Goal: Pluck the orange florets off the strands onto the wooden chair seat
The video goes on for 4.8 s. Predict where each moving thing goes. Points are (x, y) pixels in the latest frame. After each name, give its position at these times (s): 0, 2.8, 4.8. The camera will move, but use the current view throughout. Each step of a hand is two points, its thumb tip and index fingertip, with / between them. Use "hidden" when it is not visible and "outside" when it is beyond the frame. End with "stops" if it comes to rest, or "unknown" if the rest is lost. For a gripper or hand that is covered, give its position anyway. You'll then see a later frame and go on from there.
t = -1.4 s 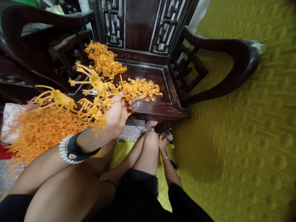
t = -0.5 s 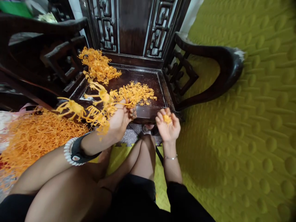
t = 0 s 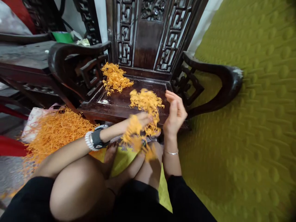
orange floret strand: (138, 133) (130, 167) (132, 143)
left hand: (154, 120)/(150, 120) (134, 161)/(129, 161) (112, 120)/(102, 134)
right hand: (175, 100)/(165, 94) (133, 126)/(131, 117) (179, 139)/(168, 138)

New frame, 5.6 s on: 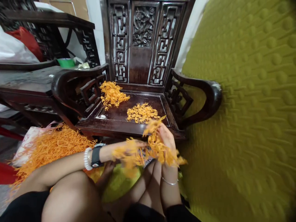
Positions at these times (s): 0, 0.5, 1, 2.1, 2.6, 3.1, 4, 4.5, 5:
orange floret strand: (150, 149) (155, 163) (128, 218) (150, 187) (154, 209) (159, 208) (154, 193) (148, 185) (154, 183)
right hand: (160, 128)/(151, 123) (173, 150)/(169, 155) (143, 176)/(136, 189) (167, 174)/(159, 174) (153, 206)/(154, 216) (173, 196)/(170, 197) (158, 177)/(155, 181) (161, 177)/(153, 174) (172, 173)/(165, 170)

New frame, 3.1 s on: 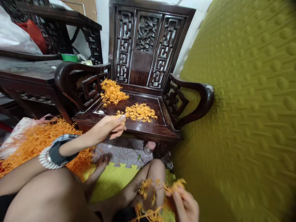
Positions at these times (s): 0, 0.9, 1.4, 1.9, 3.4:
orange floret strand: (153, 199) (149, 181) (143, 175) (149, 172) (151, 175)
left hand: (127, 118)/(114, 134) (162, 165)/(158, 164) (150, 124)/(149, 131) (149, 113)/(143, 101) (150, 111)/(145, 117)
right hand: (167, 187)/(164, 189) (153, 166)/(150, 171) (156, 167)/(148, 166) (167, 163)/(160, 160) (160, 164)/(155, 175)

